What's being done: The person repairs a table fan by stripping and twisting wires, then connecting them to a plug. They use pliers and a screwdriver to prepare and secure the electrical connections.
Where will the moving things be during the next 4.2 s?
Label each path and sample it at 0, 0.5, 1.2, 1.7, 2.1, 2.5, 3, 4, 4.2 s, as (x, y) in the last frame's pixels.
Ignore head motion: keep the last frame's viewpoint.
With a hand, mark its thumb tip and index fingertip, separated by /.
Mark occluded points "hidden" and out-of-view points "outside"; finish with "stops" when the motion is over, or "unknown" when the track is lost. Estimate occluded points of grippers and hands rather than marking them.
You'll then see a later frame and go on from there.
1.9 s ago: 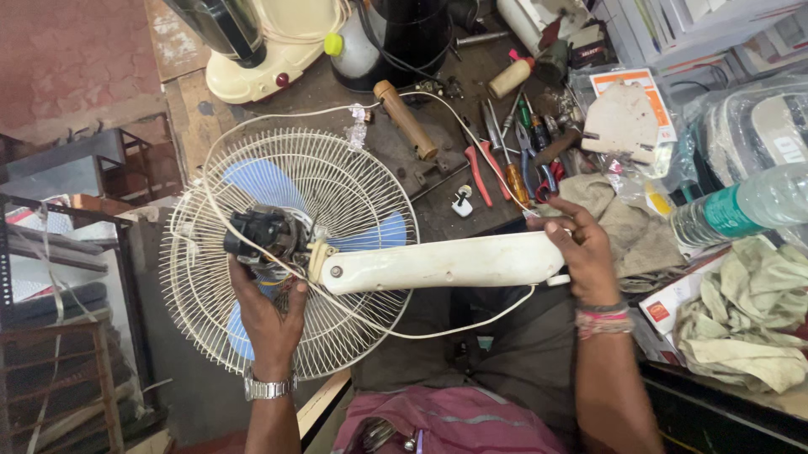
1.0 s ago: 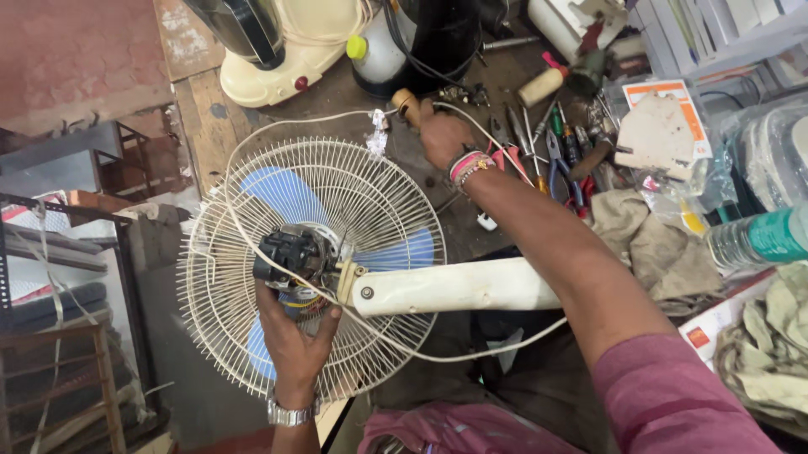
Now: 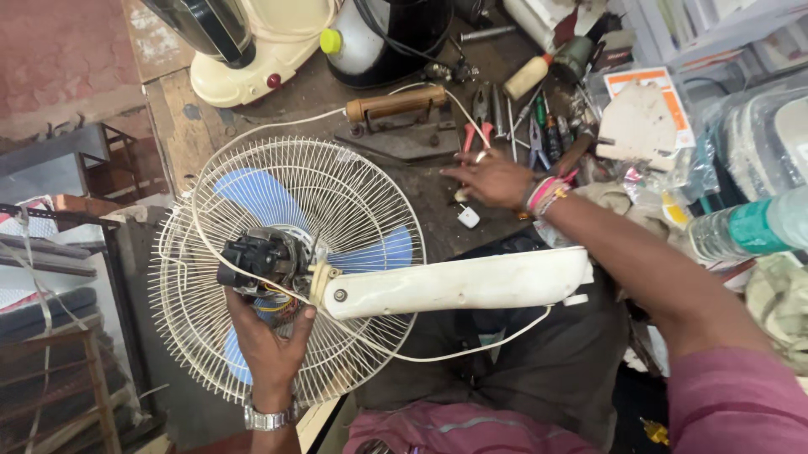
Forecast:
white table fan with blue blades: (313, 280) (314, 276) (320, 269) (322, 267) (324, 269) (314, 269) (314, 261) stops
white two-pin plug: (468, 217) (468, 217) (468, 217) (468, 217) (487, 188) (510, 151) (482, 188) (516, 247) (541, 267)
white power cord: (316, 309) (316, 309) (316, 309) (316, 309) (316, 309) (316, 309) (316, 309) (475, 293) (441, 302)
small metal part with white end: (461, 195) (461, 195) (473, 161) (479, 144) (463, 159) stops
left hand: (315, 309)/(228, 275) (319, 303)/(229, 275) (320, 298)/(235, 262) (322, 296)/(236, 262) (324, 299)/(237, 264) (319, 285)/(235, 267) (245, 269)/(181, 253) (428, 397)/(435, 339) (382, 420)/(399, 364)
right hand: (466, 190)/(446, 165) (479, 188)/(466, 164) (416, 218)/(408, 185) (480, 149)/(483, 126) (476, 232)/(457, 216) (515, 169)/(509, 135) (470, 211)/(495, 170) (532, 205)/(473, 218) (559, 225)/(464, 238)

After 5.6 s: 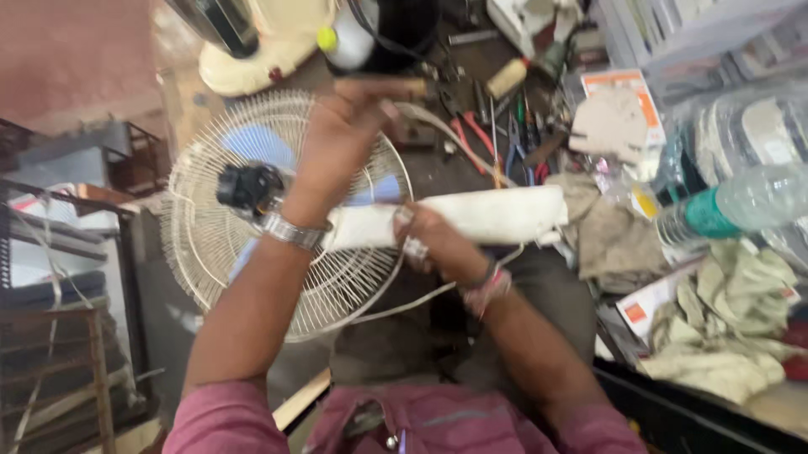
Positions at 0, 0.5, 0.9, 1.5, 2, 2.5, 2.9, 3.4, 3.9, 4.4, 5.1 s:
white two-pin plug: (415, 248) (539, 194) (449, 238) (442, 147) (408, 137) (424, 142) (425, 145) (430, 145) (417, 140) (419, 140) (411, 137)
white power cord: (436, 126) (445, 186) (422, 237) (366, 181) (379, 188) (379, 198) (383, 200) (390, 193) (377, 185) (360, 135) (297, 116)
left hand: (397, 106)/(409, 89) (228, 271)/(235, 252) (410, 239)/(406, 199) (411, 136)/(410, 133) (411, 138)/(412, 133) (422, 149)/(427, 136) (427, 152)/(433, 137) (429, 152)/(435, 145) (415, 147)/(419, 140) (417, 149)/(421, 137) (406, 136)/(412, 137)
right hand: (393, 225)/(385, 210) (553, 152)/(524, 146) (430, 206)/(436, 242) (449, 153)/(450, 115) (477, 154)/(484, 135) (446, 145)/(451, 125) (438, 147)/(449, 117) (462, 138)/(480, 109) (530, 106)/(529, 95) (511, 109)/(513, 92) (513, 105)/(516, 99)

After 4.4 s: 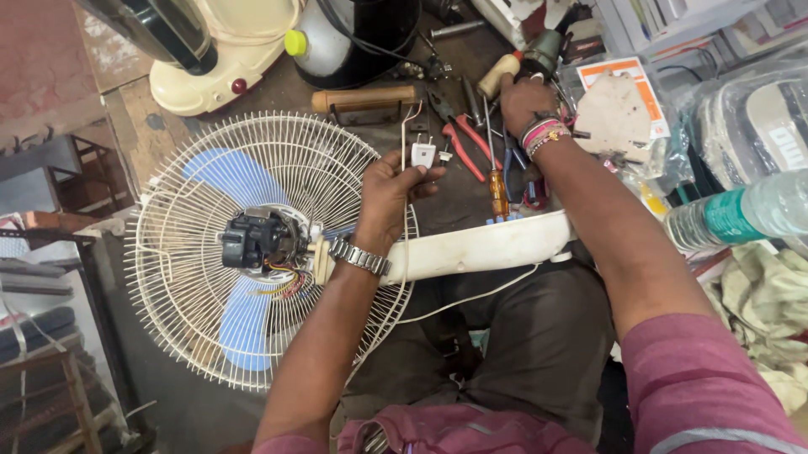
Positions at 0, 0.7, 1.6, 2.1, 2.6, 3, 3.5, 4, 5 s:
white two-pin plug: (423, 155) (415, 154) (405, 152) (408, 199) (415, 171) (420, 146) (428, 111) (453, 121) (450, 124)
white power cord: (407, 233) (396, 239) (396, 285) (403, 282) (417, 279) (425, 323) stops
small green-handled screwdriver: hidden hidden (466, 189) (519, 141) (495, 145) (493, 142) (489, 144) (495, 147) (484, 144)
left hand: (423, 167)/(426, 153) (410, 154)/(416, 154) (410, 166)/(408, 146) (408, 167)/(390, 149) (429, 154)/(427, 155) (427, 168)/(426, 170) (418, 95)/(438, 99) (457, 130)/(465, 115) (459, 136)/(455, 126)
right hand: (511, 105)/(513, 87) (514, 100)/(516, 93) (459, 189)/(457, 168) (515, 140)/(522, 125) (496, 146)/(501, 132) (495, 144)/(500, 130) (491, 148)/(496, 132) (493, 142)/(497, 134) (484, 139)/(484, 137)

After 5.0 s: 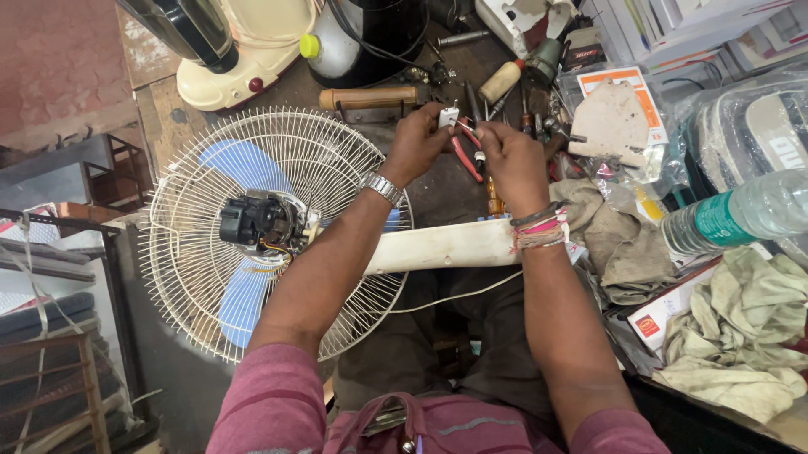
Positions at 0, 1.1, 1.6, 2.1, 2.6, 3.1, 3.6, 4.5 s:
white two-pin plug: (448, 117) (439, 129) (442, 133) (447, 151) (447, 163) (450, 158) (449, 166) (447, 172)
small green-handled screwdriver: (477, 131) (469, 136) (473, 141) (472, 134) (461, 159) (473, 146) (485, 151) (494, 130)
left hand: (457, 130)/(454, 120) (445, 137)/(450, 133) (447, 139)/(450, 138) (452, 158)/(455, 157) (446, 163)/(451, 163) (448, 156)/(455, 159) (442, 165)/(445, 167) (440, 174)/(447, 154)
right hand: (478, 128)/(479, 128) (471, 137)/(469, 103) (462, 140)/(477, 105) (468, 138)/(472, 119) (464, 159)/(460, 140) (472, 154)/(477, 140) (489, 159)/(486, 144) (495, 137)/(497, 121)

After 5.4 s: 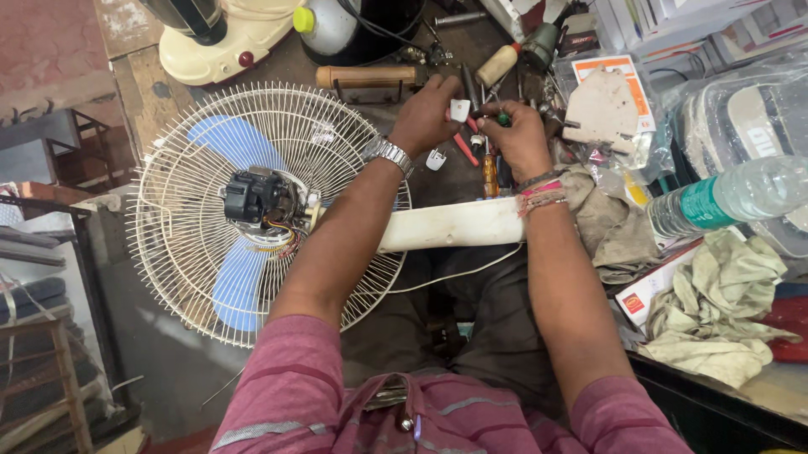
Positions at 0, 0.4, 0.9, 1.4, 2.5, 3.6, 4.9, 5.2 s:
white two-pin plug: (460, 110) (470, 129) (461, 170) stops
small green-handled screwdriver: (497, 117) (494, 117) (467, 145) (477, 138) (484, 115) (450, 135) (457, 129) (465, 117)
metal plug pin: hidden hidden hidden hidden (457, 117) (423, 74) (435, 87) (434, 89)
left hand: (459, 123)/(456, 95) (468, 144)/(474, 115) (432, 154)/(434, 149) (429, 148)/(434, 143) (461, 118)/(459, 121) (422, 75)/(417, 74) (432, 89)/(428, 89) (432, 91)/(431, 94)
right hand: (480, 122)/(481, 113) (474, 126)/(480, 121) (464, 165)/(470, 151) (471, 155)/(474, 138) (467, 120)/(468, 115) (449, 148)/(452, 138) (458, 141)/(458, 131) (462, 128)/(465, 116)

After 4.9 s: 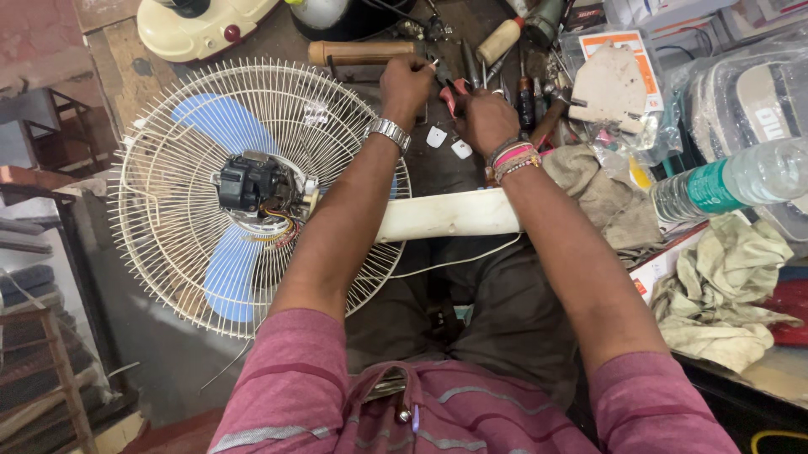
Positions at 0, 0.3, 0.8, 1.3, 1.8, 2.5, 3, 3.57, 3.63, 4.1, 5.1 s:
small green-handled screwdriver: (457, 108) (466, 96) (477, 85) (472, 85) (490, 74) (500, 69) stops
metal plug pin: (434, 63) (433, 66) (447, 71) (454, 64) (458, 61) (468, 61) (470, 64) stops
left hand: (431, 66)/(427, 66) (430, 68)/(429, 71) (445, 74)/(444, 74) (448, 70)/(449, 65) (454, 64)/(459, 68) (462, 65)/(469, 70) (466, 69)/(470, 71) (467, 72)/(472, 74) (466, 71)/(472, 73) (463, 68)/(469, 74) (470, 73)/(473, 74)
right hand: (458, 122)/(458, 111) (463, 108)/(466, 95) (470, 89)/(473, 80) (458, 85)/(462, 71) (475, 67)/(479, 61) (479, 60)/(479, 59) (480, 59)/(477, 61) (477, 65)/(481, 62) stops

